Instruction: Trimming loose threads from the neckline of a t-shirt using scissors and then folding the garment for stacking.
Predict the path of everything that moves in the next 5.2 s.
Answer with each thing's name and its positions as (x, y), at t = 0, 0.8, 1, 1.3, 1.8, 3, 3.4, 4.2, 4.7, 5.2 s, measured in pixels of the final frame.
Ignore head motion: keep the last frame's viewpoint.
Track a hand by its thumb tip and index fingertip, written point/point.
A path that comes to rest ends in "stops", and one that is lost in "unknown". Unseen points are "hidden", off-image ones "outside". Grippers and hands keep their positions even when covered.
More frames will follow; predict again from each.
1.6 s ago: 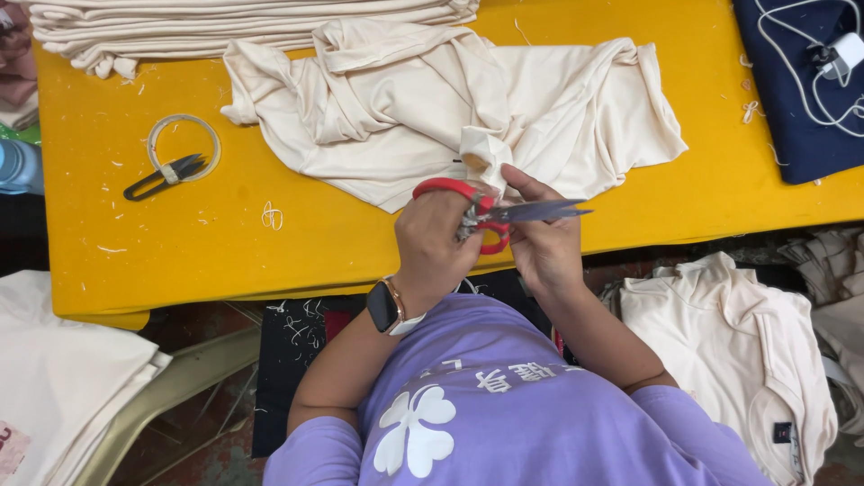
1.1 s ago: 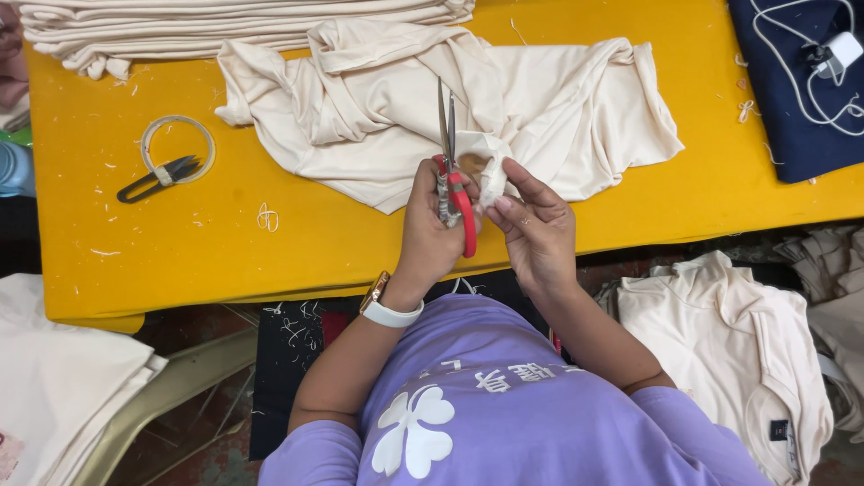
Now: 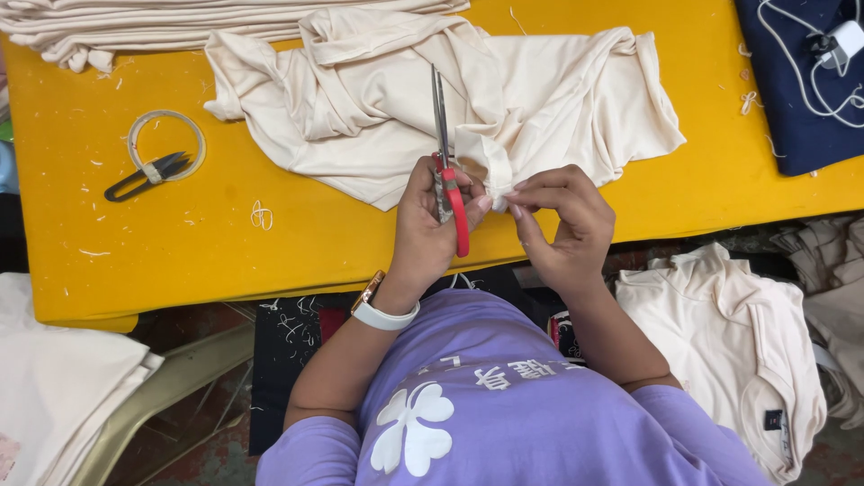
red-handled scissors: (447, 169) (453, 173) (453, 169) (452, 167) (449, 165) (448, 168) (452, 171) (445, 204) (419, 184) (410, 205)
left hand: (486, 199)/(464, 182) (486, 207)/(468, 187) (488, 206)/(469, 185) (487, 205)/(468, 184) (484, 203)/(467, 182) (482, 209)/(466, 187) (483, 210)/(467, 188) (479, 209)/(455, 192) (474, 203)/(447, 184) (432, 213)/(410, 196)
right hand: (508, 202)/(512, 194) (509, 204)/(511, 206) (508, 204)/(503, 207) (504, 205)/(502, 212) (520, 205)/(516, 209) (525, 193)/(526, 196) (516, 198)/(520, 201) (499, 210)/(504, 181) (492, 209)/(497, 170) (489, 207)/(499, 165)

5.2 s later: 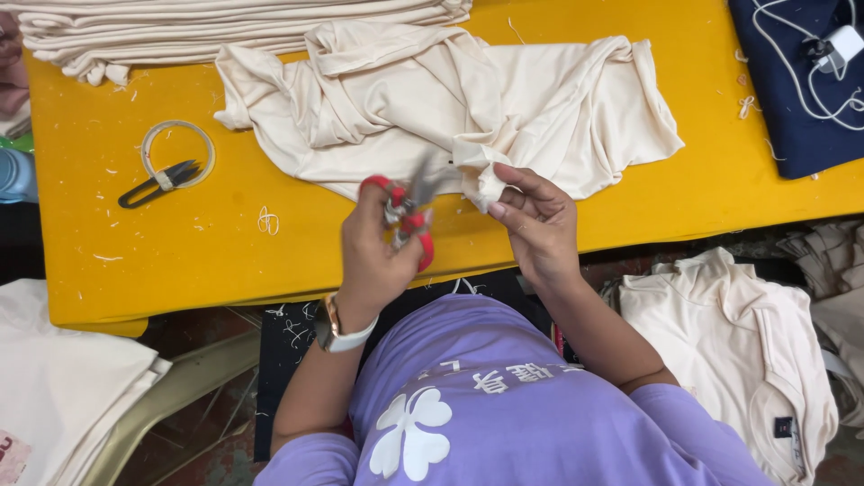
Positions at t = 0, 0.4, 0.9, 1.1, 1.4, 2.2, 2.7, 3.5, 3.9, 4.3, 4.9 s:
red-handled scissors: (410, 209) (420, 224) (419, 220) (437, 211) (434, 195) (441, 173) (440, 193) (422, 229) (405, 256) (346, 225) (422, 249)
cream t-shirt: (452, 108) (449, 109) (450, 111) (452, 111) (453, 110) (457, 110) (447, 107) (453, 114) (451, 122) (451, 130) (457, 131)
left hand: (432, 217)/(411, 200) (395, 236)/(396, 221) (418, 234)/(412, 218) (458, 216)/(451, 198) (470, 207)/(455, 191) (469, 212)/(450, 184) (473, 221)/(454, 203) (448, 255)/(433, 239) (426, 284)/(415, 265) (378, 250)/(360, 224) (433, 279)/(427, 249)
right hand: (488, 211)/(497, 170) (483, 205)/(505, 162) (484, 203)/(504, 162) (482, 204)/(502, 160) (478, 206)/(497, 162) (475, 214)/(500, 164) (492, 201)/(513, 156) (493, 180)/(518, 118) (478, 161)/(482, 111) (456, 167)/(476, 96) (465, 164)/(459, 120)

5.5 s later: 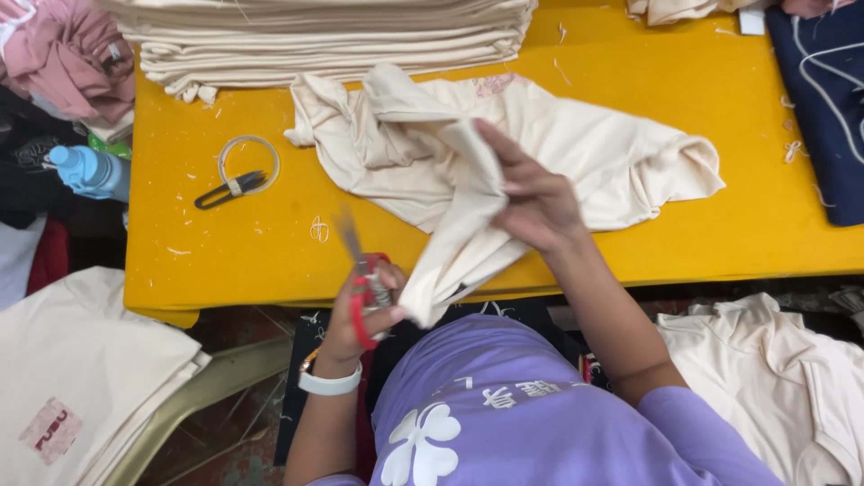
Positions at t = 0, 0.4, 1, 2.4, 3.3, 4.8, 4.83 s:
red-handled scissors: (365, 273) (385, 61) (441, 244) (462, 281) (473, 283) (499, 267) (499, 267)
cream t-shirt: (486, 167) (520, 118) (490, 150) stops
left hand: (409, 308)/(393, 279) (441, 140)/(427, 83) (460, 277)/(448, 251) (466, 303)/(460, 286) (482, 312)/(469, 282) (489, 296)/(488, 268) (489, 295)/(489, 267)

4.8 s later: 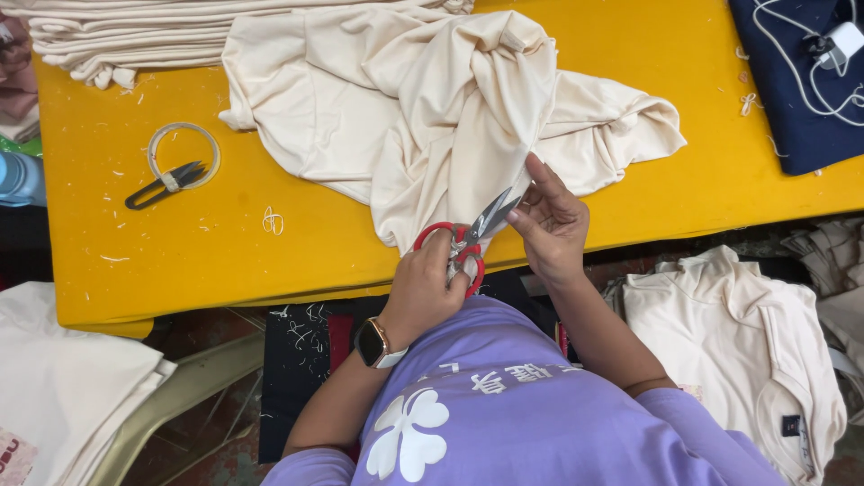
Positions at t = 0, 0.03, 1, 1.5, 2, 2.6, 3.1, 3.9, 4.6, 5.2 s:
red-handled scissors: (468, 242) (468, 242) (480, 233) (482, 236) (482, 240) (481, 238) (485, 234) stops
left hand: (461, 273)/(458, 244) (461, 272)/(458, 243) (468, 270)/(466, 240) (470, 273)/(471, 241) (470, 274)/(472, 244) (468, 275)/(472, 246) (476, 272)/(478, 237) stops
right hand: (505, 214)/(536, 158) (505, 215)/(535, 159) (509, 212)/(539, 163) (515, 209)/(543, 162) (521, 206)/(540, 169) (521, 202)/(537, 169) (517, 205)/(539, 162) (522, 203)/(543, 165) (511, 210)/(538, 162) (517, 209)/(543, 160)

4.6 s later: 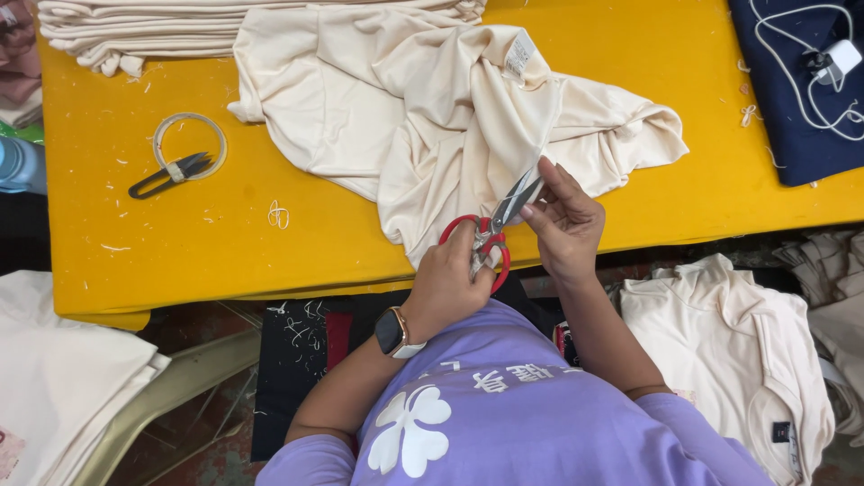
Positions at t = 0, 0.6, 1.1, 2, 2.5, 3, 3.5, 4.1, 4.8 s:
red-handled scissors: (493, 228) (494, 228) (492, 230) (497, 226) (464, 218) (464, 226) (482, 216) (489, 234) (492, 234)
left hand: (483, 269)/(483, 234) (483, 269)/(484, 232) (485, 269)/(488, 241) (489, 265)/(487, 229) (468, 254)/(470, 217) (458, 261)/(467, 231) (484, 253)/(479, 212) (474, 270)/(479, 237) (480, 268)/(486, 250)
right hand: (518, 210)/(547, 163) (524, 209)/(552, 161) (525, 204)/(549, 163) (518, 212)/(547, 160) (525, 203)/(561, 146) (536, 197)/(569, 137) (537, 195)/(551, 165) (534, 206)/(555, 170) (529, 205)/(555, 163)

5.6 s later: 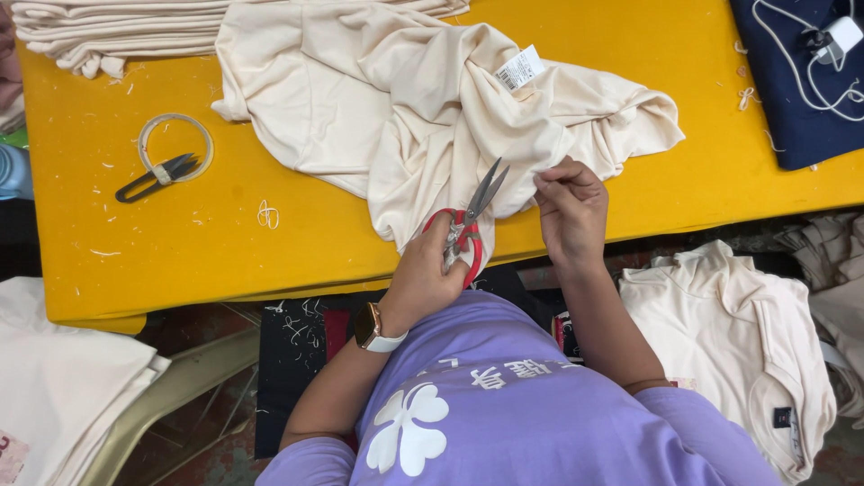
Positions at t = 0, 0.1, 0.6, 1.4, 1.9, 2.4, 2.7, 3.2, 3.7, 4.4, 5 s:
red-handled scissors: (467, 223) (469, 224) (482, 227) (456, 208) (454, 189) (436, 220) (448, 228) (460, 232) (470, 231) (474, 230) (478, 222)
left hand: (461, 263)/(461, 228) (461, 264)/(462, 228) (469, 265)/(471, 230) (460, 246)/(463, 207) (496, 224)/(465, 189) (458, 239)/(442, 220) (457, 262)/(444, 229) (448, 268)/(448, 238) (453, 269)/(458, 238) (459, 269)/(464, 234) (464, 263)/(467, 226)
right hand: (541, 183)/(548, 171) (541, 183)/(547, 167) (522, 197)/(548, 151) (523, 195)/(553, 138) (503, 213)/(524, 150) (502, 197)/(521, 141) (500, 194)/(528, 144) (502, 202)/(529, 152) (511, 199)/(528, 164) (513, 195)/(533, 158) (515, 191)/(537, 149)

